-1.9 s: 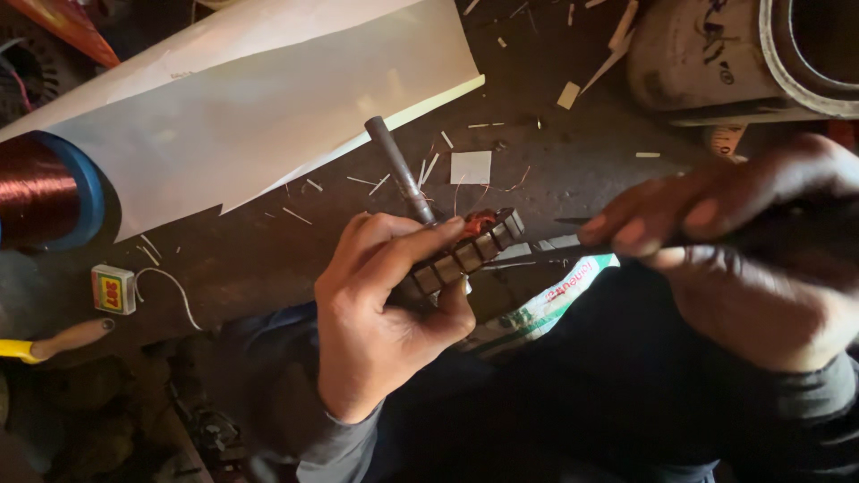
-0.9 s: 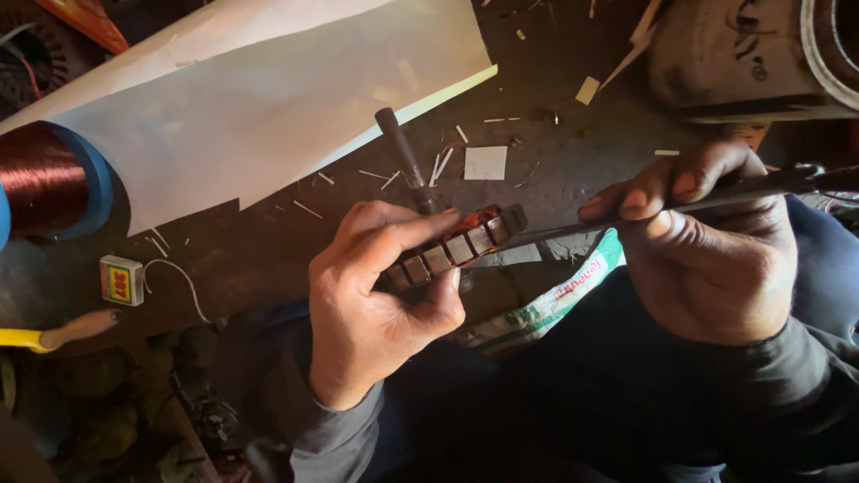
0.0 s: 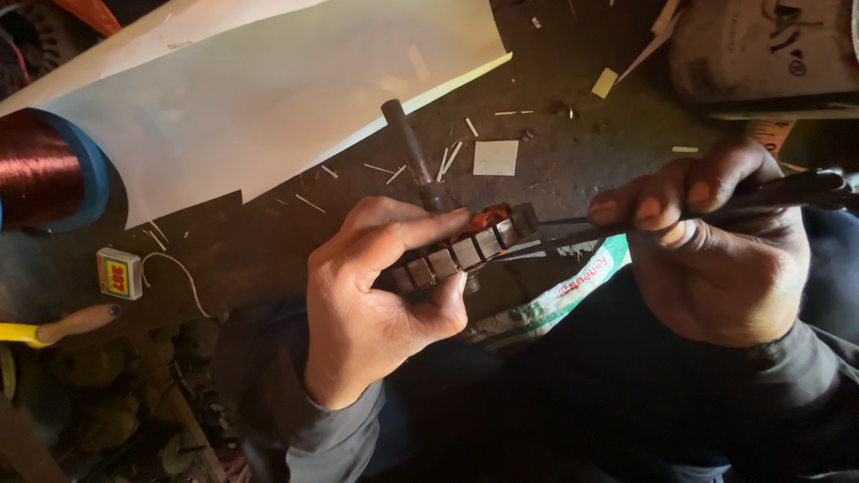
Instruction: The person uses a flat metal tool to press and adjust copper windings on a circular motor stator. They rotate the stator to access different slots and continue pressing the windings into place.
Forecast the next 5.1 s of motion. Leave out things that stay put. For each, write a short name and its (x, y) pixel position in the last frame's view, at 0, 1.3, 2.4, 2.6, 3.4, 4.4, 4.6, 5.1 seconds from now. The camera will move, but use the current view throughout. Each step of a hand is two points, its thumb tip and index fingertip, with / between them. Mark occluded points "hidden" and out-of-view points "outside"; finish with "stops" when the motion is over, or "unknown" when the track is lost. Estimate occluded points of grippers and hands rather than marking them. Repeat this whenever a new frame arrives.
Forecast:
large dark metal scissors: (705, 211) (687, 208) (681, 224) (705, 229) (707, 230) (694, 282) (678, 308) (686, 321)
left hand: (459, 274)/(454, 215) (450, 272)/(451, 215) (445, 271)/(447, 211) (445, 271)/(447, 212) (444, 273)/(446, 215) (442, 269)/(444, 209) (445, 269)/(449, 206) (443, 276)/(443, 217)
right hand: (676, 226)/(706, 217) (661, 213)/(681, 213) (660, 229)/(682, 227) (690, 240)/(718, 231) (704, 248)/(729, 222) (794, 325)/(713, 295) (720, 359)/(702, 341) (716, 359)/(702, 354)

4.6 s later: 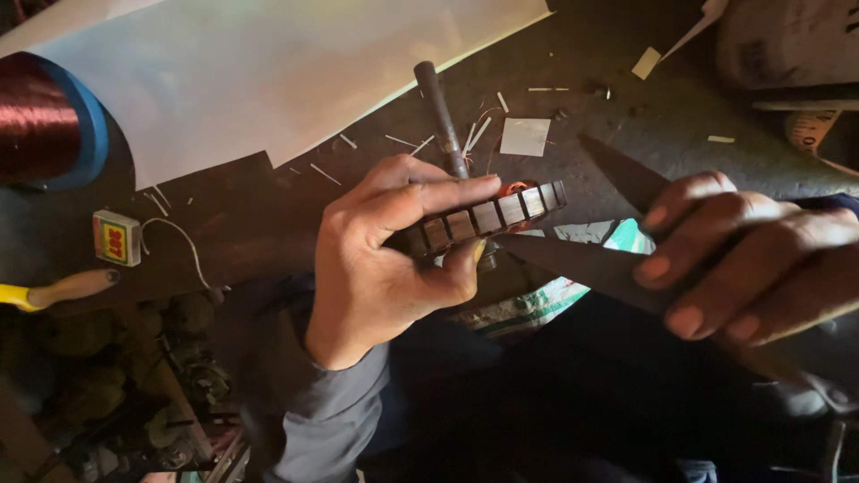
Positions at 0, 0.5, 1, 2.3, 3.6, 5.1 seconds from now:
large dark metal scissors: (718, 298) (723, 312) (745, 297) (713, 210) (706, 219) (712, 290)
right hand: (759, 352)/(743, 333) (752, 352)/(739, 347) (758, 305)/(767, 284) (696, 220)/(734, 202) (689, 220)/(728, 211) (844, 318)/(757, 297)

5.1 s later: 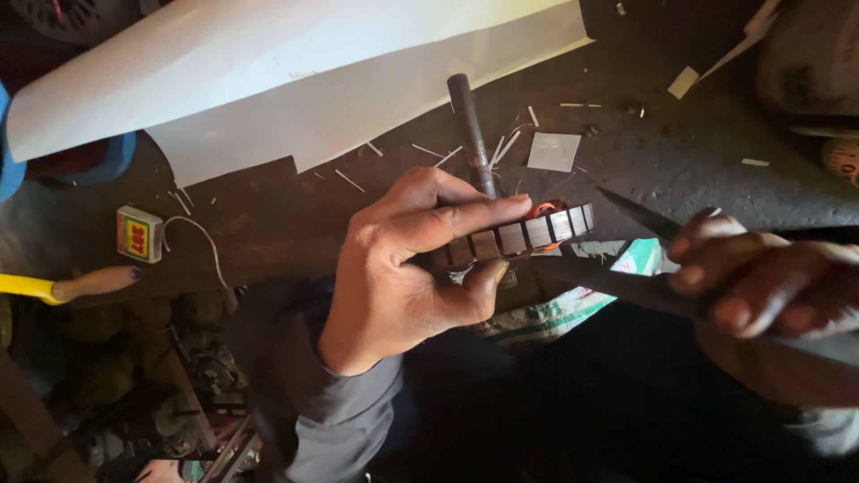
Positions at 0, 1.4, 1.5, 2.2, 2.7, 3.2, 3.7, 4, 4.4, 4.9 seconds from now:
motor stator with copper windings and shaft: (511, 233) (524, 254) (524, 254) (527, 254) (529, 248) (522, 247) (524, 245) (522, 247) (525, 246) (529, 244)
large dark metal scissors: (745, 315) (743, 381) (743, 383) (725, 391) (736, 369) (760, 323) (756, 293) (748, 320) (753, 308) (755, 294)
left hand: (493, 269)/(520, 202) (519, 296)/(526, 225) (515, 296)/(530, 228) (503, 304)/(535, 230) (524, 283)/(539, 220) (508, 280)/(524, 216) (517, 289)/(523, 215) (502, 292)/(517, 221) (510, 292)/(520, 220) (512, 290)/(523, 221)
right hand: outside/(794, 326) (778, 389)/(781, 384) (788, 404)/(786, 382) (751, 389)/(737, 376) (806, 397)/(811, 376) (812, 329)/(799, 308) (780, 297)/(785, 283) (836, 340)/(793, 321) (766, 320)/(794, 302) (766, 305)/(801, 294)

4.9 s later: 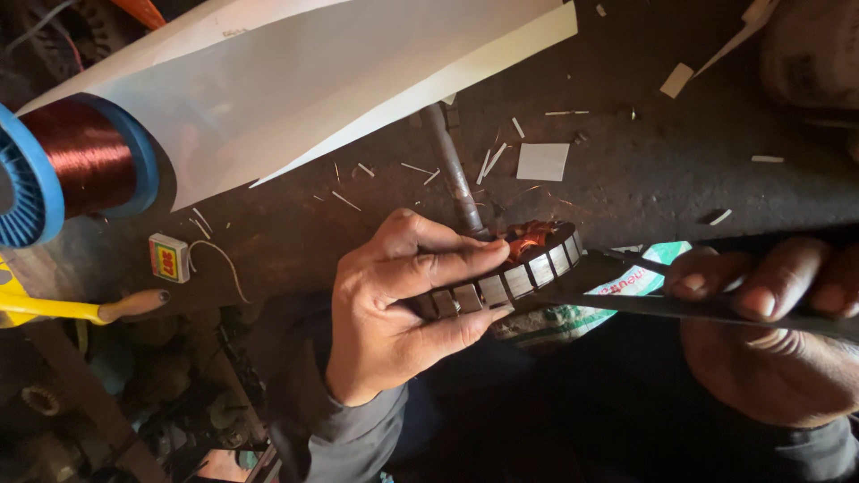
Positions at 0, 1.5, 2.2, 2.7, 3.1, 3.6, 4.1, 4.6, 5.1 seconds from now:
large dark metal scissors: (765, 311) (760, 360) (766, 324) (752, 269) (751, 265) (749, 266) (776, 306) (774, 318) (758, 296)
left hand: (490, 317)/(494, 250) (497, 331)/(508, 261) (500, 313)/(512, 247) (505, 315)/(506, 246) (502, 312)/(507, 242) (505, 312)/(506, 241) (501, 308)/(498, 237) (504, 296)/(495, 228) (512, 302)/(500, 229)
right hand: (777, 323)/(817, 313) (783, 371)/(782, 360) (767, 347)/(771, 323) (776, 288)/(771, 276) (771, 272)/(751, 256) (770, 276)/(741, 267) (801, 310)/(796, 300) (815, 315)/(815, 318) (788, 311)/(785, 303)

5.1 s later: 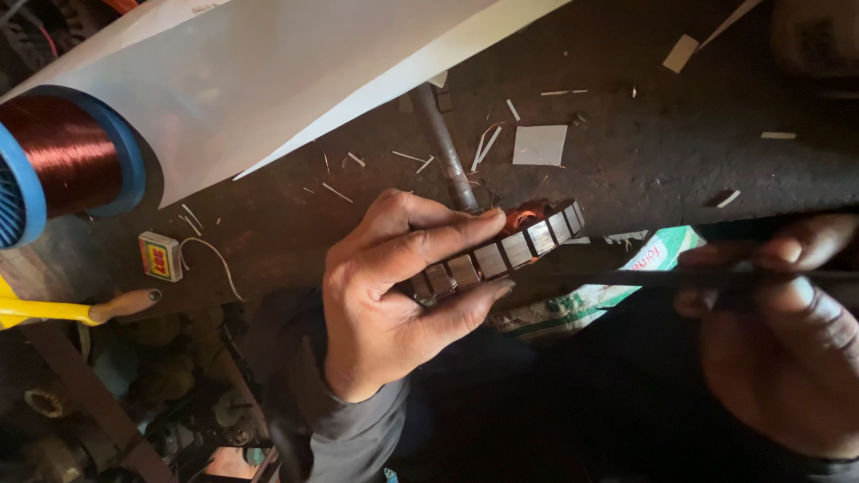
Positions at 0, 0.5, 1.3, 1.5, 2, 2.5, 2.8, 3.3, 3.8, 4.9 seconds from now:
large dark metal scissors: (762, 279) (777, 286) (771, 284) (772, 285) (769, 286) (769, 291) (769, 304) (765, 339) (758, 303) (744, 254)
left hand: (505, 290)/(490, 214) (482, 290)/(484, 219) (481, 290)/(482, 226) (482, 291)/(487, 219) (484, 289)/(485, 219) (483, 288)/(485, 222) (483, 288)/(484, 225) (480, 288)/(483, 220) (486, 284)/(483, 220) (482, 270)/(481, 210)
right hand: (793, 294)/(790, 286) (821, 299)/(816, 292) (801, 297)/(801, 293) (806, 302)/(801, 299) (797, 302)/(796, 292) (802, 309)/(801, 301) (795, 322)/(805, 305) (797, 360)/(800, 347) (785, 312)/(783, 304) (763, 271)/(787, 241)

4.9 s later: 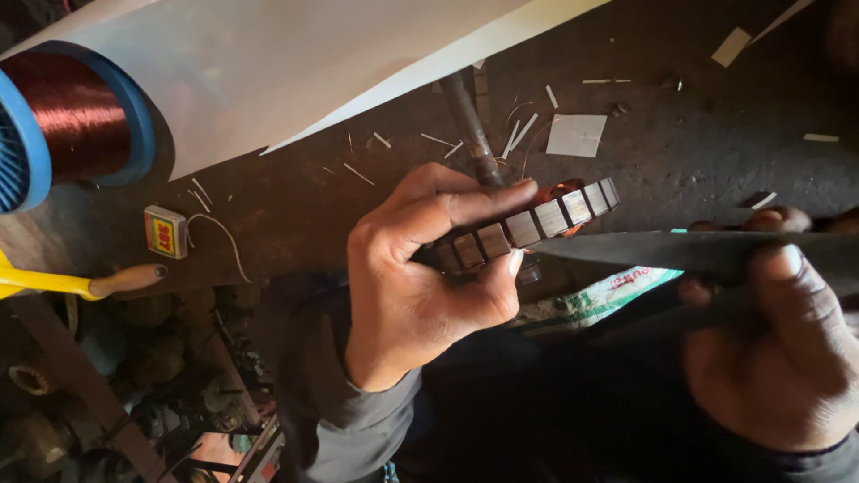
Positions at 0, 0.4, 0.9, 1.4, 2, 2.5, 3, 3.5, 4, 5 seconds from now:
motor stator with copper windings and shaft: (521, 225) (519, 230) (521, 231) (511, 224) (511, 227) (512, 224) (511, 222) (506, 211) (506, 208) (526, 232)
large dark metal scissors: (765, 258) (764, 258) (771, 254) (764, 251) (760, 233) (759, 224) (758, 224) (761, 225) (785, 250) (813, 294)
left hand: (514, 257)/(521, 194) (513, 260)/(516, 197) (512, 262)/(515, 199) (499, 253)/(509, 194) (497, 254)/(508, 202) (499, 256)/(507, 200) (499, 253)/(506, 196) (497, 245)/(501, 186) (497, 240)/(499, 183) (538, 265)/(528, 190)
right hand: (784, 275)/(809, 247) (775, 269)/(809, 243) (791, 277)/(805, 257) (786, 273)/(794, 260) (776, 238)/(782, 220) (773, 234)/(795, 214) (771, 236)/(811, 210) (781, 244)/(822, 213) (821, 271)/(816, 263) outside/(852, 293)

